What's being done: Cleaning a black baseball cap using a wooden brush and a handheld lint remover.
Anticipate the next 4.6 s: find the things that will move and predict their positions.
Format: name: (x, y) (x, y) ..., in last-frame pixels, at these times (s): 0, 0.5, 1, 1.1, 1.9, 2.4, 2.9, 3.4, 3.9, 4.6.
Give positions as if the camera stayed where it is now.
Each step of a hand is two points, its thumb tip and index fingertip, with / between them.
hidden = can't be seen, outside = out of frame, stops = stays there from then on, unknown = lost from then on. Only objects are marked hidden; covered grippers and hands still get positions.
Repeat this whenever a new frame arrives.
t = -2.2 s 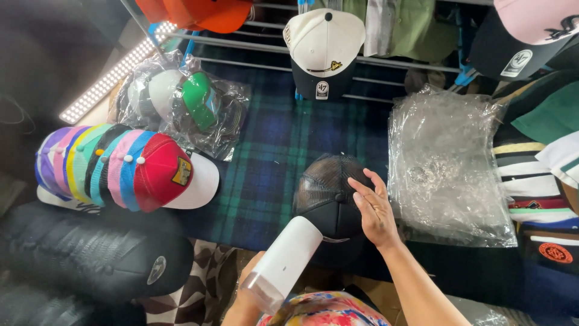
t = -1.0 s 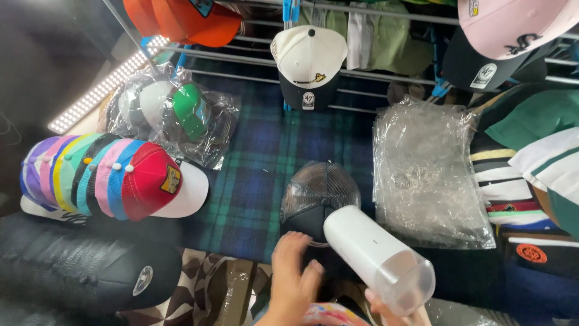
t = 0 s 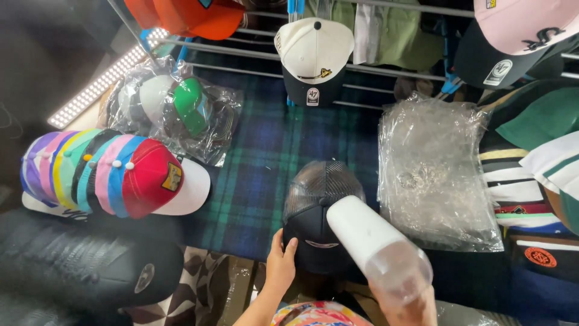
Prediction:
white handheld steamer: hidden (374, 203) (367, 154) (386, 148) (396, 169) (413, 197) (406, 200) (373, 190) (338, 157) (361, 146)
left hand: (293, 239)/(282, 230) (339, 237)/(336, 223) (344, 238)/(343, 226) (344, 238)/(344, 226) (344, 239)/(344, 224) (343, 238)/(344, 225) (343, 238)/(343, 224) (373, 234)/(351, 195) (318, 183)/(307, 168) (338, 156)/(330, 148)

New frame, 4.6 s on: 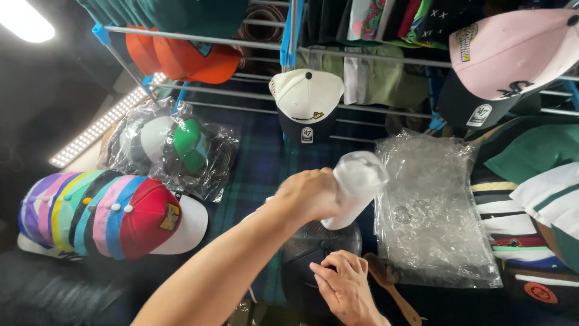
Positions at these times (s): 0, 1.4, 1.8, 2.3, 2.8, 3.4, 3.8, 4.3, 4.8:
white handheld steamer: (354, 190) (311, 197) (249, 196) (234, 221) stops
black mesh baseball cap: (317, 255) (317, 255) (317, 255) (318, 252) (320, 252) (327, 213) (329, 192) (327, 269) (321, 297)
left hand: (333, 197)/(324, 188) (292, 216)/(295, 198) (253, 212)/(251, 214) (243, 234)/(231, 247) (282, 245)/(284, 238) (291, 199)/(292, 194) (297, 181)/(291, 176) (287, 253)/(292, 241) (274, 263)/(271, 276)
right hand: (319, 274)/(312, 265) (320, 270)/(317, 256) (320, 268)/(317, 255) (360, 244)/(357, 234) (366, 236)/(346, 233) (367, 195)/(353, 194) (365, 180)/(366, 175) (374, 281)/(363, 236) (376, 273)/(373, 268)

